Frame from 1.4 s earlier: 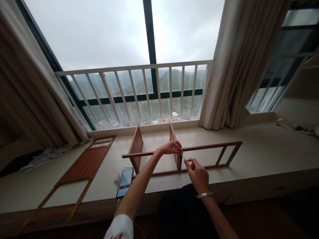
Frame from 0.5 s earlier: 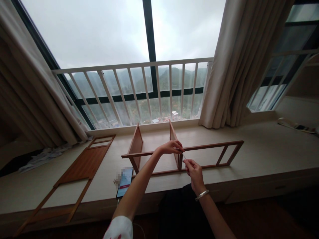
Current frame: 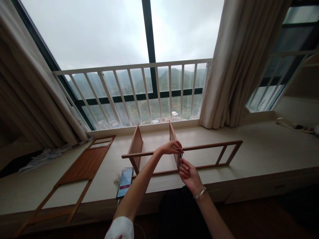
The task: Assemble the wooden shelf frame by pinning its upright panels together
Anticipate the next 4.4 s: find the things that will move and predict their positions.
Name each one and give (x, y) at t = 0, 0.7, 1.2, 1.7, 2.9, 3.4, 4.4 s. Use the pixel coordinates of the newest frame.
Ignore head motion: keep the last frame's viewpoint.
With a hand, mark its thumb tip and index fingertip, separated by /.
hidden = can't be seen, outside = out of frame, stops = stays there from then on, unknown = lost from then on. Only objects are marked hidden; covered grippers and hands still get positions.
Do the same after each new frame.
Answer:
right hand: (183, 161)/(183, 161) (186, 159)/(183, 161) (183, 159)/(184, 161) (186, 158)/(182, 161) (186, 161)/(187, 168) (189, 160)/(189, 158) (186, 158)/(184, 162)

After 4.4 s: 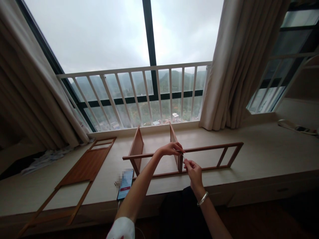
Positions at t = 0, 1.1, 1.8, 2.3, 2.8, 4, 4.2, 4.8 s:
right hand: (186, 160)/(185, 163) (184, 162)/(184, 164) (186, 160)/(184, 164) (187, 159)/(183, 164) (187, 160)/(184, 163) (187, 166)/(187, 171) (188, 166)/(189, 166) (185, 164)/(184, 164)

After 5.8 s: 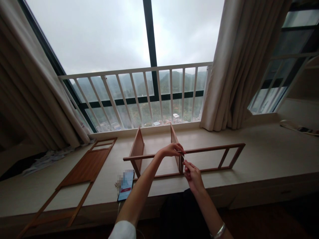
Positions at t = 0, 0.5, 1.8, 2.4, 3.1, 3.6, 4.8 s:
right hand: (186, 162)/(185, 164) (186, 162)/(185, 163) (186, 162)/(188, 166) (186, 162)/(185, 165) (189, 161)/(185, 165) (193, 162)/(188, 165) (187, 163)/(190, 168)

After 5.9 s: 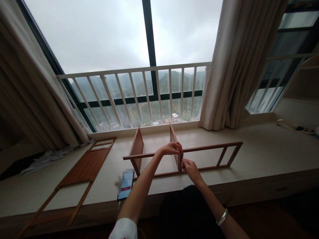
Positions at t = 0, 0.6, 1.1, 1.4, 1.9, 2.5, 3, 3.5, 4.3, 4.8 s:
left hand: (180, 153)/(184, 153) (181, 155)/(184, 154) (181, 154)/(183, 154) (181, 154)/(183, 154) (181, 154)/(183, 154) (181, 154)/(184, 152) (180, 154)/(187, 148) (181, 154)/(186, 148) (181, 154)/(186, 149) (182, 154)/(185, 154)

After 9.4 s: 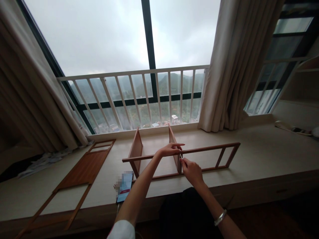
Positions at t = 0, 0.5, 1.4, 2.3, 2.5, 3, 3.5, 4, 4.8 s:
small metal hex key: (181, 157) (181, 156) (181, 157) (181, 156) (181, 156) (182, 157) (181, 159) (185, 172) (178, 191)
left hand: (181, 151)/(185, 146) (180, 150)/(184, 146) (179, 151)/(183, 149) (179, 151)/(182, 151) (179, 151)/(182, 151) (179, 151)/(182, 151) (182, 153)/(182, 152) (181, 154)/(183, 153) (182, 157)/(184, 154)
right hand: (182, 160)/(184, 166) (183, 159)/(183, 165) (182, 161)/(183, 164) (184, 159)/(183, 166) (183, 160)/(182, 166) (183, 161)/(183, 166) (184, 162)/(183, 167) (188, 175)/(186, 181) (183, 196)/(183, 200)

